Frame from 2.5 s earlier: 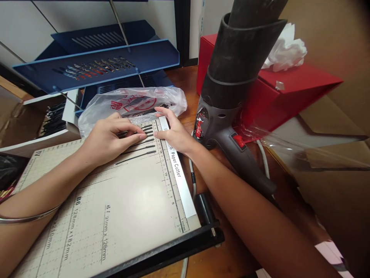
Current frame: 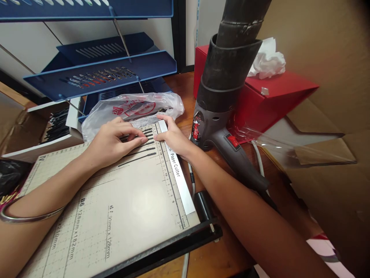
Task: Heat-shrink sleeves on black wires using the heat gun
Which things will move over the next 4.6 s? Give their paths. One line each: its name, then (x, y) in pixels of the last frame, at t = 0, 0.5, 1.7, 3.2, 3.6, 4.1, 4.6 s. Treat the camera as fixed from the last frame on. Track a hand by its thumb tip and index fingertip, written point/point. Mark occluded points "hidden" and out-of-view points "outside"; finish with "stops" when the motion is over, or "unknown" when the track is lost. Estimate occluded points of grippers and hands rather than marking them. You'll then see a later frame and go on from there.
dark gray heat gun: (217, 104) (217, 104) (219, 105) hidden outside outside outside
bunch of black sleeved wires: (143, 142) (143, 142) (135, 146) stops
left hand: (146, 138)/(144, 141) (146, 138)/(144, 141) (126, 127)/(129, 134) (114, 127)/(106, 142) (113, 133)/(101, 148) (106, 132)/(88, 148) (89, 123)/(104, 126)
right hand: (154, 138)/(155, 117) (153, 138)/(155, 117) (227, 154)/(224, 127) unknown

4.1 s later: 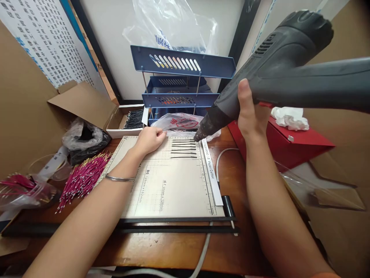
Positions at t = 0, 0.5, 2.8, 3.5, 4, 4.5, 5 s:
dark gray heat gun: (266, 77) (266, 75) (289, 74) (261, 69) (259, 70) (253, 67) (254, 68)
left hand: (166, 132)/(155, 139) (159, 124)/(163, 128) (158, 119)/(156, 130) (153, 122)/(143, 132) (174, 138)/(169, 132) (180, 152)/(177, 129) (180, 154)/(177, 130)
right hand: (240, 80)/(244, 75) (237, 84)/(246, 72) (278, 64)/(278, 45) (245, 74)/(246, 68) (240, 78)/(246, 65) (236, 79)/(239, 73) (236, 78)/(238, 72)

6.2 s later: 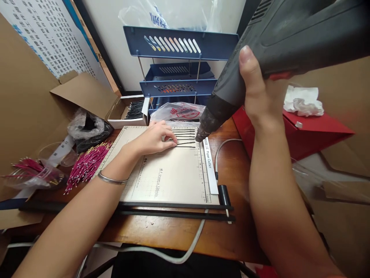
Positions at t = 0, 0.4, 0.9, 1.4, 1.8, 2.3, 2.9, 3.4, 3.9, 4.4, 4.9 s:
dark gray heat gun: (267, 42) (260, 47) (260, 46) (264, 48) (265, 52) (271, 51) (268, 48) (268, 48) (272, 45) (271, 49) (272, 53)
left hand: (175, 144)/(175, 146) (175, 143)/(175, 146) (177, 144)/(175, 145) (176, 136)/(173, 139) (166, 132)/(160, 134) (164, 133)/(154, 133) (159, 126)/(154, 133) (181, 134)/(180, 126) (184, 146)/(182, 133) (181, 139)/(180, 128) (184, 140)/(182, 129)
right hand: (239, 56)/(245, 46) (235, 57)/(242, 47) (239, 54)/(239, 50) (236, 57)/(249, 46) (238, 61)/(250, 49) (250, 57)/(258, 48) (251, 50)/(250, 43) (245, 53)/(244, 52) (251, 52)/(249, 48) (249, 55)/(253, 44) (245, 59)/(252, 46)

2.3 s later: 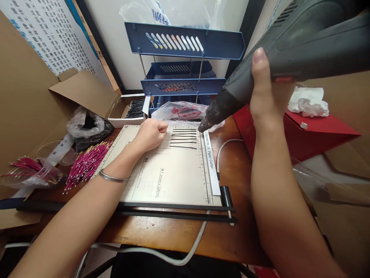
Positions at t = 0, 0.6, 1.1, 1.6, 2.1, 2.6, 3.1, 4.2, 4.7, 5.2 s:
dark gray heat gun: (277, 49) (275, 46) (275, 46) (279, 43) (277, 46) (279, 50) (274, 50) (275, 43) (268, 43) (264, 48)
bunch of black sleeved wires: (184, 137) (184, 137) (185, 137) (186, 140) (185, 140) (186, 140) (184, 142) (183, 146) (184, 143) (183, 143)
left hand: (165, 132)/(155, 132) (160, 126)/(155, 132) (182, 134)/(182, 126) (185, 146)/(183, 132) (183, 139)/(181, 127) (186, 139)/(183, 128) (182, 141)/(182, 129) (173, 146)/(179, 134) (180, 146)/(179, 133) (179, 147)/(179, 135)
right hand: (256, 55)/(264, 46) (257, 48)/(256, 41) (252, 50)/(249, 50) (257, 49)/(255, 45) (255, 53)/(258, 42) (251, 57)/(258, 44) (251, 52)/(257, 47) (258, 46)/(257, 36) (254, 54)/(250, 41) (246, 55)/(242, 48)

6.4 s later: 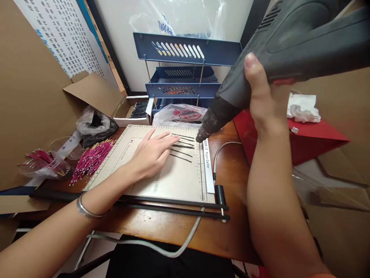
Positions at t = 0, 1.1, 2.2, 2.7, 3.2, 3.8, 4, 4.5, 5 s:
dark gray heat gun: (266, 56) (254, 64) (240, 119) (257, 128) (255, 133) stops
left hand: (171, 147)/(180, 139) (175, 158)/(175, 139) (262, 136)/(245, 117) (200, 164)/(200, 177) (158, 139)/(148, 145) (183, 137)/(182, 139) (181, 140)/(181, 143) (183, 146)/(181, 148) (186, 144)/(184, 149)
right hand: (247, 61)/(252, 48) (235, 68)/(238, 63) (269, 114)/(232, 106) (274, 130)/(254, 115) (263, 140)/(247, 122) (274, 122)/(228, 129) (197, 129)/(202, 132) (196, 146)/(194, 146) (189, 145)/(189, 147)

